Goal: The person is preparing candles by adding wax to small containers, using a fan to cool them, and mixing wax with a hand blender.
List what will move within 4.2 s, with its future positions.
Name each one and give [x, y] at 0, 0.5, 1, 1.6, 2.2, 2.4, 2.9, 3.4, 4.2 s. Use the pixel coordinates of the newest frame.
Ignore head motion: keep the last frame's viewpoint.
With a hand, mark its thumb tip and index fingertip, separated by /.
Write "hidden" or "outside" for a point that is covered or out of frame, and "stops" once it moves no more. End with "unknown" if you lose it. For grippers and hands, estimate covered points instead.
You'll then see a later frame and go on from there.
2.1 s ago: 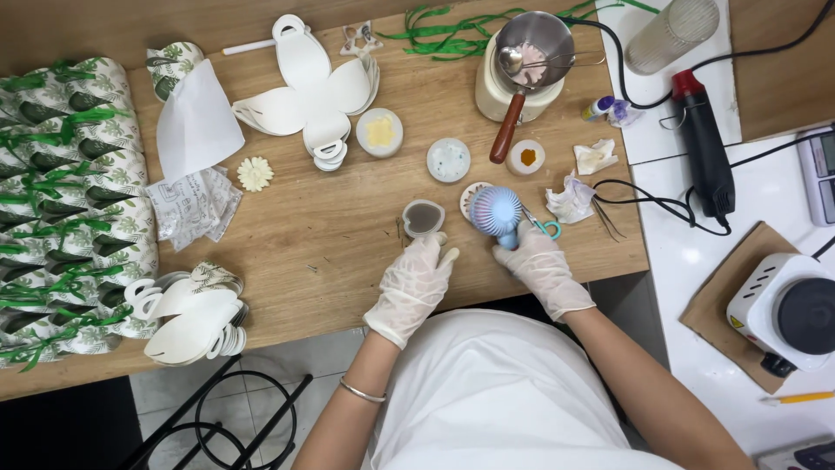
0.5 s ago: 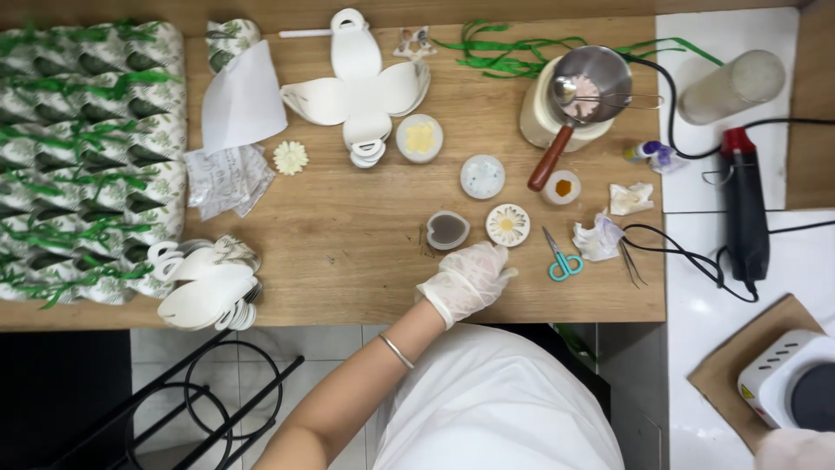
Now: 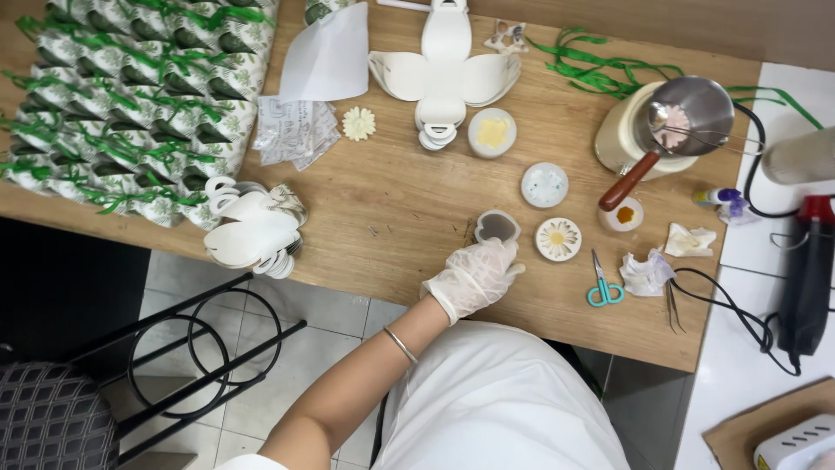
pink and blue handheld fan: hidden hidden outside [748, 351] [737, 254] [730, 237] [711, 261] stops
steel melting pot with wooden handle: [682, 120] [682, 120] [682, 120] [682, 120] [682, 120] [682, 120] [699, 129] [694, 129] [694, 124]
metal spoon: [684, 129] [684, 129] [684, 129] [684, 129] [684, 129] [684, 129] [712, 132] [730, 119] [717, 120]
left hand: [521, 267]/[510, 253] [504, 262]/[491, 248] [511, 249]/[504, 230] [521, 258]/[520, 242] [559, 245]/[560, 228] [597, 249]/[594, 227] [714, 195]/[682, 178] [710, 194]/[678, 212] [704, 189]/[675, 200]

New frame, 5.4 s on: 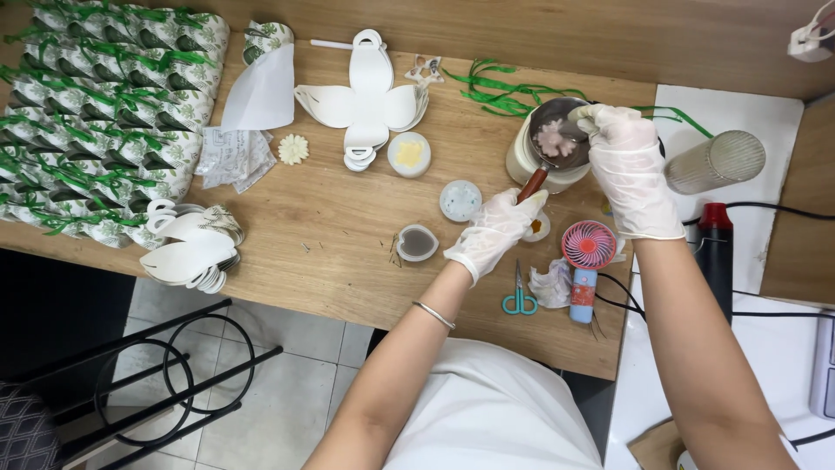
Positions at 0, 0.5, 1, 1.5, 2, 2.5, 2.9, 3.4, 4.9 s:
left hand: [545, 194]/[531, 213] [544, 199]/[528, 214] [538, 206]/[523, 220] [471, 255]/[465, 273] [427, 276]/[430, 288] [424, 280]/[425, 296] [419, 284]/[420, 295] [419, 286]/[418, 293] [397, 285]/[397, 290]

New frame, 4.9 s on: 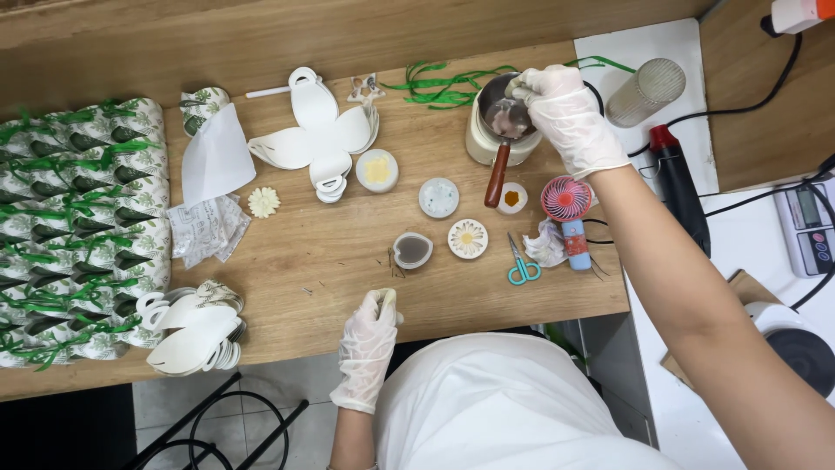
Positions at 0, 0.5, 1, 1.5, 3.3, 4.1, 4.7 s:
metal spoon: [517, 107] [510, 115] [526, 100] [596, 117] stops
left hand: [391, 297]/[392, 302] [399, 286]/[398, 289] [401, 283]/[400, 283] [420, 283]/[424, 282] [703, 294]/[689, 292] [708, 312]/[704, 311] outside
right hand: [516, 90]/[516, 82] [507, 97]/[510, 92] [535, 93]/[539, 98] [596, 198]/[616, 182] outside outside outside

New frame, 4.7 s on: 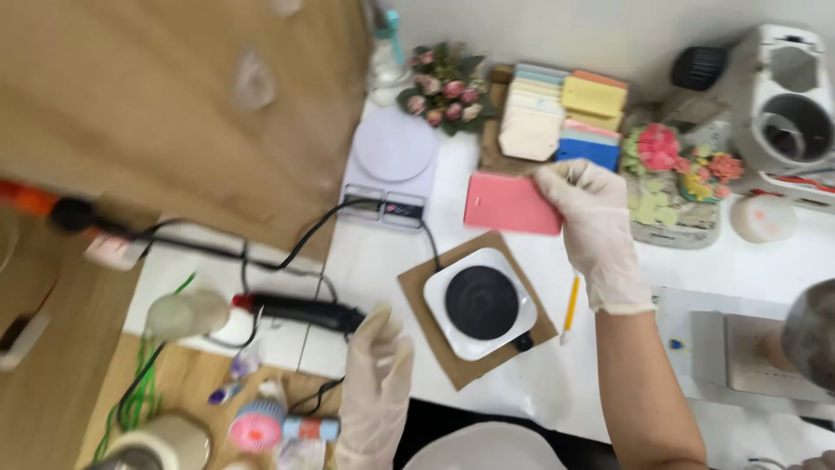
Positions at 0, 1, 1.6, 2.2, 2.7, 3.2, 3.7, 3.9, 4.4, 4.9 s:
pink wax tablet: [513, 205] outside outside outside outside outside outside outside stops
left hand: [409, 349]/[381, 313] outside outside outside outside outside outside outside stops
right hand: [543, 172]/[545, 183] outside outside outside outside outside outside outside outside outside

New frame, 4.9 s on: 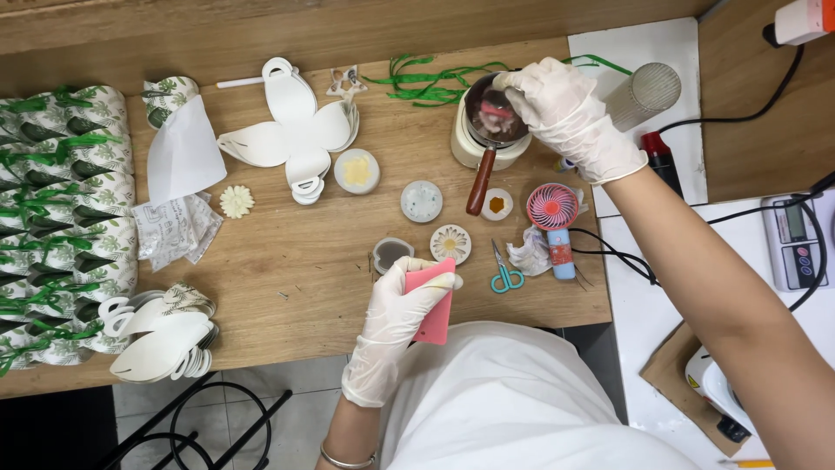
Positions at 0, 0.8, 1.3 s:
right hand: [508, 95]/[501, 87] [508, 97]/[505, 91] [502, 111]/[498, 108]

